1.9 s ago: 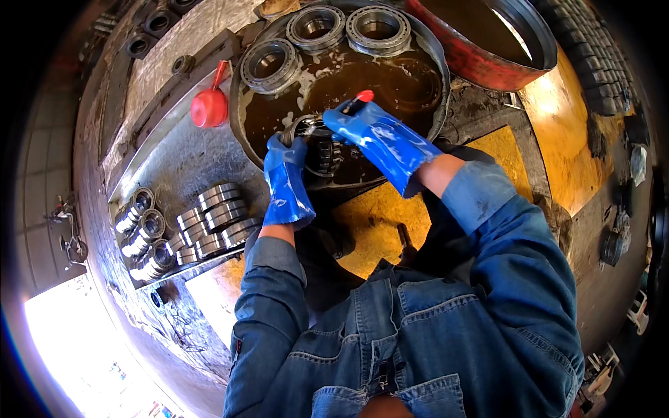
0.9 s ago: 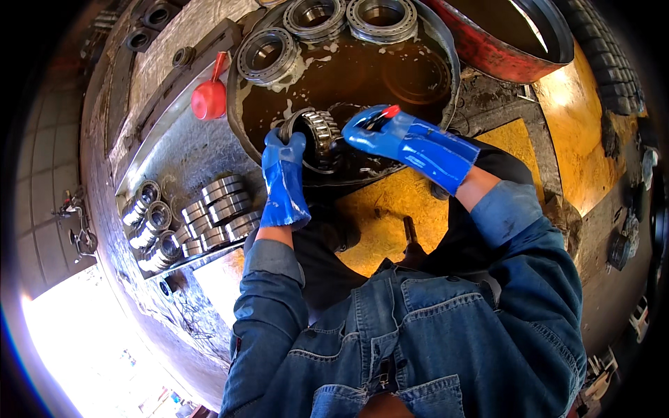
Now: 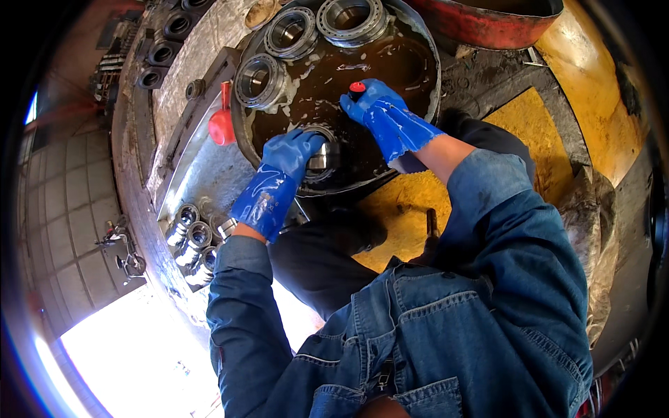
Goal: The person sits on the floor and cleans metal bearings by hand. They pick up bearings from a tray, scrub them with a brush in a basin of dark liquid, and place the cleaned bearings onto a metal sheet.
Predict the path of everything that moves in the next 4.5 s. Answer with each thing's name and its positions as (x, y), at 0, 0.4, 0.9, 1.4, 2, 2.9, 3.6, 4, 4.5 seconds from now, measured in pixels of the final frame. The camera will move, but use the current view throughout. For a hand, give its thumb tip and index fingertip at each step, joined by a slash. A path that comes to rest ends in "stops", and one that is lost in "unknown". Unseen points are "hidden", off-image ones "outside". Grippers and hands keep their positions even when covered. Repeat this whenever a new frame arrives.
brush with red-tipped handle: (355, 96) (363, 95) (345, 108) (354, 114) (359, 110) (352, 113) (335, 93) (324, 81) (324, 81)
left hand: (306, 152)/(319, 134) (309, 152)/(286, 150) (302, 154)/(289, 146) (297, 155)/(289, 152) (296, 146)/(298, 149) (297, 149)/(302, 152) (309, 153)/(285, 147) (311, 147)/(295, 154) (312, 146)/(297, 155)
right hand: (343, 100)/(355, 98) (355, 101)/(366, 101) (328, 114)/(332, 118) (339, 121)/(349, 121) (339, 122)/(348, 122) (338, 128)/(344, 130) (353, 76)/(355, 77) (314, 133)/(318, 130) (324, 146)/(341, 125)

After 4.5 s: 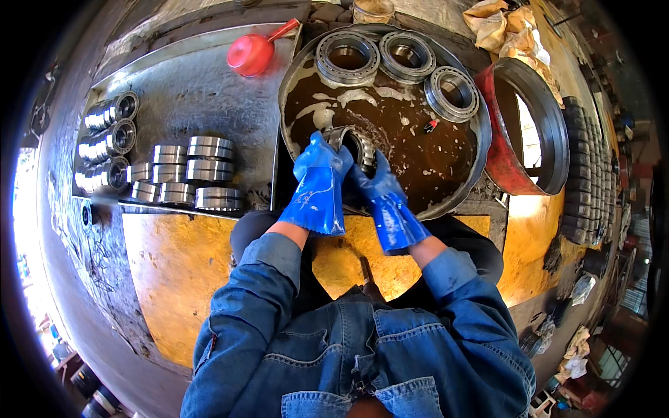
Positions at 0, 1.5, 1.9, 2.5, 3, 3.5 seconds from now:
right hand: (353, 157)/(370, 150) (351, 142)/(349, 135) (351, 135)/(347, 132) (345, 137)/(340, 131) (348, 139)/(346, 134) (349, 138)/(346, 130)

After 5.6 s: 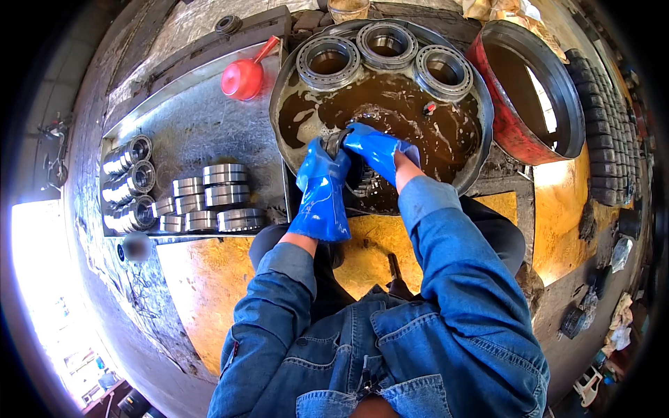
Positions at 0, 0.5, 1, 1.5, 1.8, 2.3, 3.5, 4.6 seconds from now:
steel roller bearing with swivelling outer ring: (346, 160) (342, 161) (342, 161) (338, 162) (345, 154) (338, 148) (334, 140) (334, 140)
right hand: (336, 142)/(336, 141) (340, 141)/(339, 141) (338, 143)/(337, 142) (339, 144)/(342, 135) (351, 167)/(365, 153) (396, 145)/(391, 139) (374, 170)/(362, 167) (447, 404)/(447, 377)

